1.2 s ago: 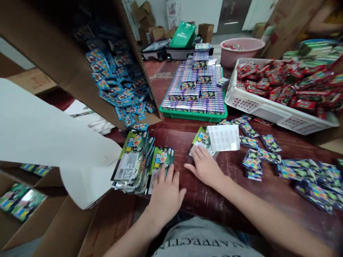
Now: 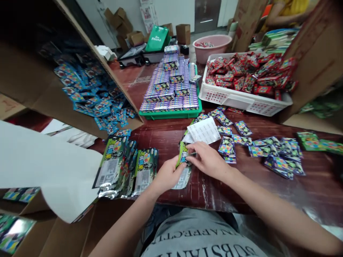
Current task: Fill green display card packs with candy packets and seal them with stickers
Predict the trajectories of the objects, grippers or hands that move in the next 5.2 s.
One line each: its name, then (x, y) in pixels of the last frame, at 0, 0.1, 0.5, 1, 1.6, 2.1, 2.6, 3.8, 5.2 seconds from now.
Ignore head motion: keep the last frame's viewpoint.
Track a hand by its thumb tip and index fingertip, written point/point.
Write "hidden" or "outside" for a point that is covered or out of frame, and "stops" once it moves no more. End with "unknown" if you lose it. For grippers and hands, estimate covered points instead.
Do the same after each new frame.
green display card pack: (183, 166) (185, 164) (199, 168) (197, 166) (192, 165) (195, 166) (195, 166) (196, 159) (214, 176)
blue candy packet: (123, 133) (123, 133) (123, 133) (123, 133) (123, 133) (128, 132) (133, 132) (234, 180) hidden
purple candy packet: (227, 145) (227, 145) (227, 145) (227, 145) (227, 145) (227, 145) (229, 141) (247, 185) (241, 186)
left hand: (186, 164)/(190, 157) (188, 164)/(192, 159) (202, 182)/(204, 170) (196, 167)/(194, 164) (185, 158)/(185, 162) unknown
right hand: (189, 160)/(185, 150) (189, 161)/(189, 154) (207, 170)/(205, 170) (193, 162)/(191, 160) (196, 160)/(194, 159) (212, 158)/(213, 150) (227, 151)/(228, 128) (241, 198)/(237, 166) (249, 200)/(241, 175)

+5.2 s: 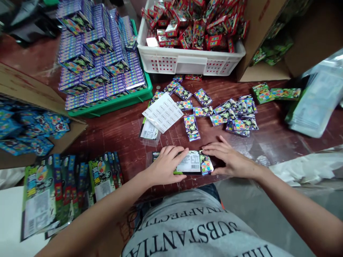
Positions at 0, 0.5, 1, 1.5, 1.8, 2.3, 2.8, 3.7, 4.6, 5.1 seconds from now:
green display card pack: (180, 162) (183, 159) (183, 159) (192, 144) (192, 144) (192, 144) (192, 144) (184, 168) (174, 162) (178, 154)
red candy packet: hidden hidden hidden hidden (209, 49) (219, 148) (224, 155) (210, 166) hidden hidden
green candy packet: hidden hidden hidden hidden hidden (247, 154) (237, 157) (218, 167) (207, 159) (187, 135)
left hand: (184, 176)/(190, 151) (189, 173)/(191, 148) (193, 179)/(195, 150) (187, 26)/(182, 19) (201, 57)/(207, 51) (214, 151)/(223, 136) (225, 166)/(232, 140) (195, 183)/(201, 156) (187, 174)/(190, 148) (191, 161)/(168, 133)
right hand: (213, 174)/(202, 154) (212, 173)/(209, 154) (210, 174)/(202, 159) (255, 59)/(279, 39) (256, 49)/(258, 48) (258, 149)/(243, 144) (234, 167)/(237, 139) (215, 182)/(211, 151) (210, 174)/(208, 153) (193, 154)/(193, 130)

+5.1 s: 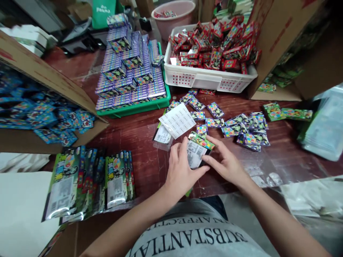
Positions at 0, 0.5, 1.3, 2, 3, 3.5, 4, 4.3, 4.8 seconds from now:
green display card pack: (193, 157) (186, 177) (186, 183) (182, 187) (173, 164) (173, 164) (176, 166) (179, 181) (185, 186)
left hand: (203, 166)/(184, 137) (182, 160)/(176, 150) (178, 157)/(177, 152) (178, 166)/(178, 162) (157, 112)/(161, 117) (156, 109)/(160, 116) (173, 147)/(174, 143) (179, 156)/(181, 155) (187, 163)/(186, 160)
right hand: (206, 159)/(207, 137) (197, 157)/(196, 146) (197, 162)/(194, 146) (193, 162)/(189, 162) (161, 111)/(165, 114) (158, 108)/(154, 97) (182, 132)/(178, 117) (187, 154)/(181, 134) (193, 158)/(186, 140)

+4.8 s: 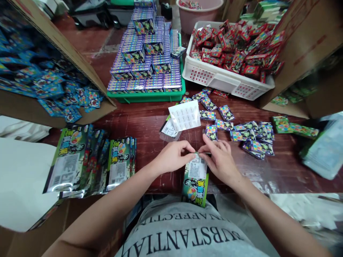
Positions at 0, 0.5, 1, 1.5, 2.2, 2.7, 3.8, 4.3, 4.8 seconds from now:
green display card pack: (196, 179) (194, 143) (190, 175) (192, 177) (195, 182) (196, 183) (109, 165) (108, 169) (108, 169)
green display card pack: (170, 128) (170, 128) (170, 128) (170, 128) (170, 128) (170, 128) (170, 128) (172, 145) (157, 147)
left hand: (197, 158)/(195, 155) (178, 156)/(167, 140) (181, 162)/(182, 150) (184, 159)/(187, 149) (192, 158)/(193, 157) (192, 164)/(194, 161) (138, 179)/(135, 168) (170, 140)/(166, 132) (160, 141)/(152, 136)
right hand: (202, 154)/(202, 135) (219, 152)/(241, 137) (204, 161)/(216, 137) (203, 161)/(217, 136) (206, 158)/(216, 134) (218, 160)/(216, 142) (118, 142)/(119, 137) (174, 184)/(166, 172) (170, 171)/(165, 172)

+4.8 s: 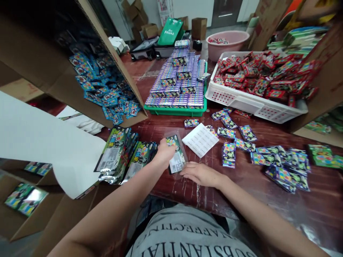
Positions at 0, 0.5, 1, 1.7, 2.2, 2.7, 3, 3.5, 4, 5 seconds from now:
green display card pack: (176, 153) (177, 163) (175, 170) (181, 171) (181, 179) (183, 169) (179, 171) (179, 166) stops
blue candy packet: hidden hidden hidden hidden hidden hidden hidden hidden (155, 135) (224, 185)
purple candy packet: (191, 123) (191, 123) (191, 123) (191, 123) (191, 123) (191, 123) (191, 123) (188, 122) (201, 136) (237, 189)
left hand: (179, 148)/(173, 142) (178, 161)/(175, 158) (177, 169)/(185, 162) (184, 168)/(181, 168) (191, 177)/(193, 177) (177, 157)/(181, 157) (165, 160)/(162, 157) unknown
right hand: (185, 177)/(180, 178) (182, 199)/(177, 204) (185, 159)/(184, 154) (190, 160)/(193, 162) (192, 169)/(194, 169) (186, 157)/(189, 154) (180, 156)/(183, 157) (186, 122)/(194, 120) (195, 145)/(199, 125) (237, 204)/(236, 172)

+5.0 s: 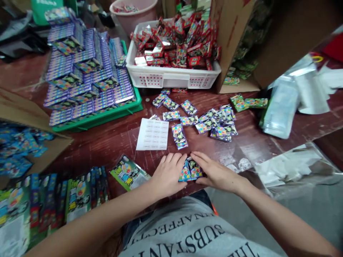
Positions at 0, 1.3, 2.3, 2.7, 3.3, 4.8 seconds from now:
green display card pack: (131, 175) (131, 175) (141, 185) (146, 180) (156, 185) (163, 179)
blue candy packet: (184, 171) (181, 172) (181, 172) (181, 172) (186, 155) hidden
purple candy packet: (195, 168) (193, 169) (193, 169) (192, 172) (195, 160) (191, 160)
green candy packet: (239, 103) (218, 160) (218, 161) (213, 163) (213, 163) hidden
left hand: (186, 182)/(187, 157) (175, 57)/(173, 49) (136, 199)/(160, 172) (155, 197)/(158, 166) (168, 199)/(161, 168) (177, 191)/(171, 163)
right hand: (198, 182)/(188, 156) (222, 171)/(215, 148) (215, 179)/(211, 144) (189, 191)/(180, 159) (186, 167)/(186, 146) (192, 173)/(188, 151)

